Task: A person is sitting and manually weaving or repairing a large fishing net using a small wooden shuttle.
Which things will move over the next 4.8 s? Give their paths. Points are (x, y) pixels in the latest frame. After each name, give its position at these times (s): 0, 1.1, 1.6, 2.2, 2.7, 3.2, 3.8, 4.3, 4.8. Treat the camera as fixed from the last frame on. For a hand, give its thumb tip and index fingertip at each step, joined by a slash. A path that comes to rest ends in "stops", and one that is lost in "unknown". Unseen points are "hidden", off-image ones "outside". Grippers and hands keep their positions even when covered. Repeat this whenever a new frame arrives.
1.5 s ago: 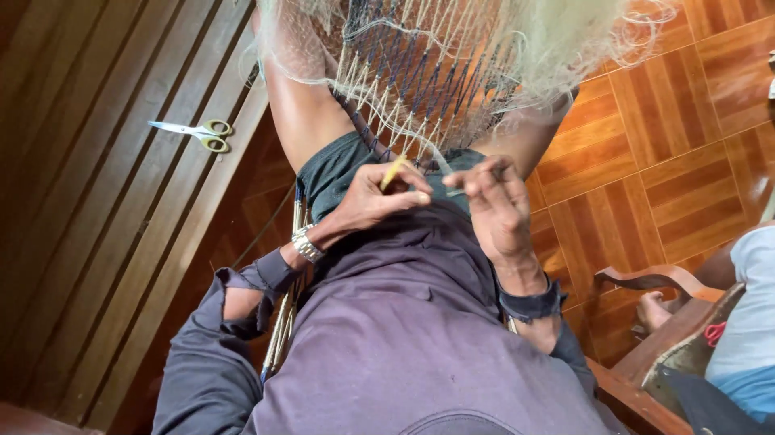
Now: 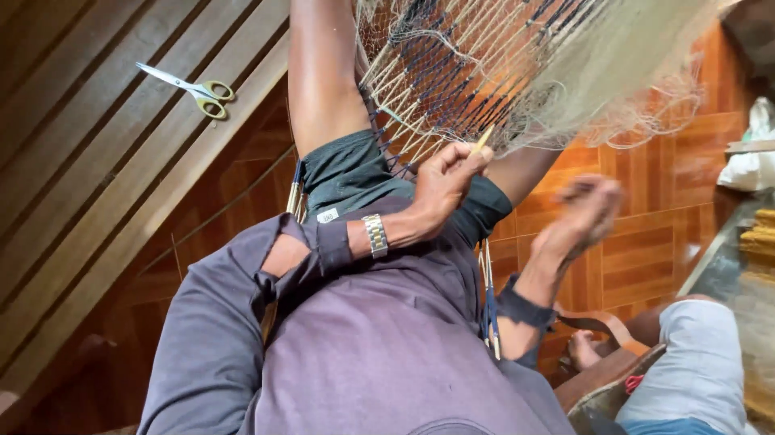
small wooden netting shuttle: (480, 144) (369, 126) (243, 58) (320, 146) (349, 175) (279, 155) (384, 139) (235, 126) (228, 137)
large pale fishing net: (545, 73) (541, 166) (546, 85) (536, 85) (524, 121) (511, 134) (535, 116) (507, 99) (516, 99)
left hand: (489, 152)/(484, 164) (368, 60)/(395, 78) (256, 37)/(269, 8) (341, 136)/(361, 112) (366, 163)/(392, 160) (245, 105)/(260, 102) (412, 116)/(416, 127) (224, 103)/(238, 100) (208, 121)/(216, 115)
right hand: (617, 185)/(585, 179) (713, 290)/(668, 319) unknown

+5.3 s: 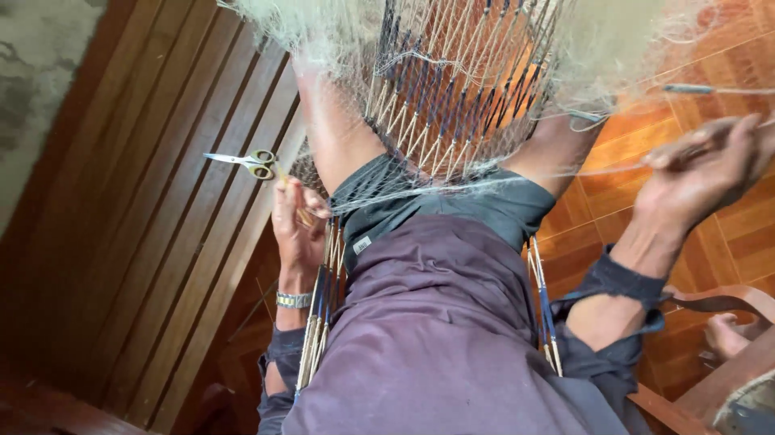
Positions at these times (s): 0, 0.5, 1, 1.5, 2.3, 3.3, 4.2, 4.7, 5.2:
small wooden netting shuttle: (297, 201) (324, 198) (329, 196) (319, 190) (314, 201) (345, 206) (343, 191) (345, 193) (342, 206)
large pale fishing net: (478, 79) (473, 50) (463, 85) (448, 89) (456, 83) (458, 74) (467, 81) (465, 89) (465, 81)
left hand: (293, 184)/(297, 184) (325, 188)/(331, 194) (324, 184)/(328, 179) (338, 197)/(348, 194) (329, 193)/(336, 201) (357, 208)/(362, 207) (353, 193)/(360, 196) (357, 196)/(365, 198) (353, 211)/(359, 216)
right hand: (751, 119)/(717, 137) (693, 11)/(677, 44) (445, 185)/(434, 191) (416, 173)/(408, 182) (429, 185)/(440, 184) (368, 185)/(364, 182) (388, 172)/(373, 170) (379, 197)/(359, 189) (383, 189)/(377, 181)

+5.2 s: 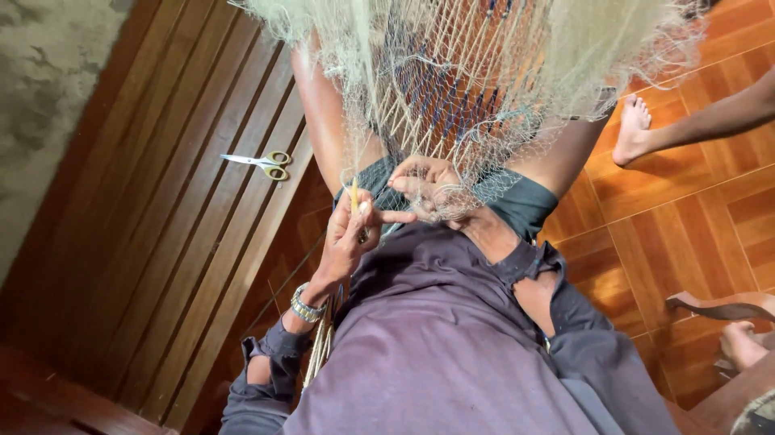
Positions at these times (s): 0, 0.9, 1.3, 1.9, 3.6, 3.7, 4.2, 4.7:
small wooden netting shuttle: (355, 201) (336, 194) (304, 202) (335, 176) (352, 193) (361, 193) (405, 201) (377, 191)
large pale fishing net: (478, 79) (475, 74) (475, 70) (503, 74) (473, 33) (468, 37) (504, 79) (496, 102)
left hand: (365, 205)/(371, 211) (346, 191)/(348, 194) (302, 185)/(310, 189) (345, 178)/(341, 184) (381, 184)/(378, 179) (393, 188)/(387, 190) (442, 214)/(440, 204) (377, 145)/(402, 137)
right hand: (395, 185)/(390, 177) (469, 177)/(448, 162) (583, 131)/(563, 144) outside unknown

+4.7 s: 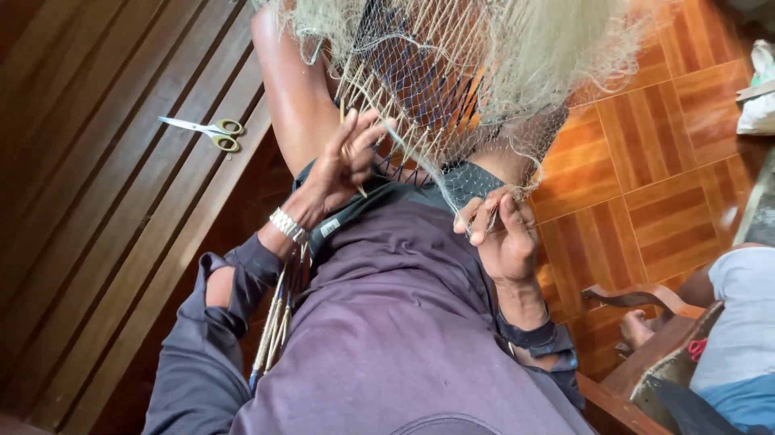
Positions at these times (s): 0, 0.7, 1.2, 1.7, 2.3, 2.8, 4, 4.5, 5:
small wooden netting shuttle: (351, 163) (230, 141) (220, 134) (265, 168) (383, 198) (345, 142) (59, 145) (52, 124) (76, 129)
large pale fishing net: (478, 79) (455, 43) (468, 46) (434, 21) (464, 74) (485, 103) (412, 70) (400, 56) (389, 31)
left hand: (357, 112)/(378, 111) (209, 124)/(224, 105) (219, 111)/(225, 99) (283, 156)/(294, 150) (401, 196)/(425, 198) (358, 136)/(373, 138) (31, 113)/(73, 101) (32, 87)/(72, 75) (59, 94)/(94, 71)
right hand: (512, 199)/(489, 209) (581, 182)/(572, 175) unknown

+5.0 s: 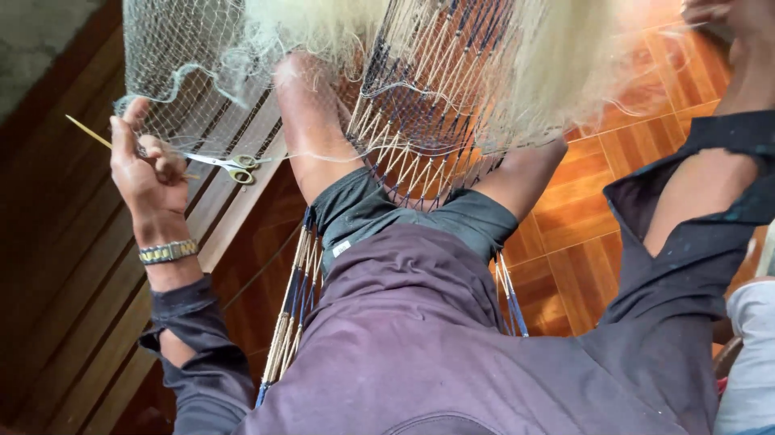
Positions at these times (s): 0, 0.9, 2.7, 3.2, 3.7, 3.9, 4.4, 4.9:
small wooden netting shuttle: (124, 151) (321, 206) (365, 199) (391, 192) (298, 135) (213, 144) (118, 137) (204, 124)
large pale fishing net: (406, 66) (469, 111) (444, 77) (458, 93) (447, 93) (439, 89) (436, 86) (450, 95)
left hand: (113, 120)/(144, 101) (339, 199)/(368, 189) (391, 212)/(395, 205) (418, 198)/(422, 191) (325, 120)/(325, 110) (234, 117)/(234, 110) (125, 96)/(118, 94) (219, 95)/(219, 95)

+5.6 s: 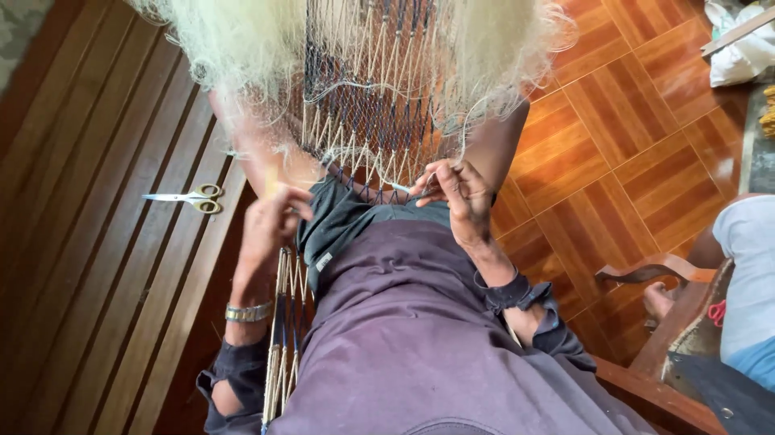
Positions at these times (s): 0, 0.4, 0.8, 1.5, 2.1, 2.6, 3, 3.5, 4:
small wooden netting shuttle: (270, 187) (356, 178) (344, 196) (315, 185) (348, 192) (372, 188) (393, 183) stops
large pale fishing net: (381, 66) (380, 62) (382, 81) (390, 107) (407, 99) (397, 76) (412, 65) stops
left hand: (283, 188)/(308, 193) (367, 187)/(381, 169) (371, 210)/(375, 200) (335, 182)/(345, 188) (374, 197)/(377, 189) (384, 177)/(386, 174) (394, 176)/(417, 169) (404, 183)/(430, 171) (404, 182)/(416, 175)
right hand: (443, 167)/(429, 168) (424, 194)/(415, 188) (424, 188)/(417, 184) (416, 187)/(412, 182) (403, 189)/(400, 187) (404, 196)/(405, 194) (399, 199)/(399, 196) (395, 200)/(399, 210) (393, 208)/(402, 225)

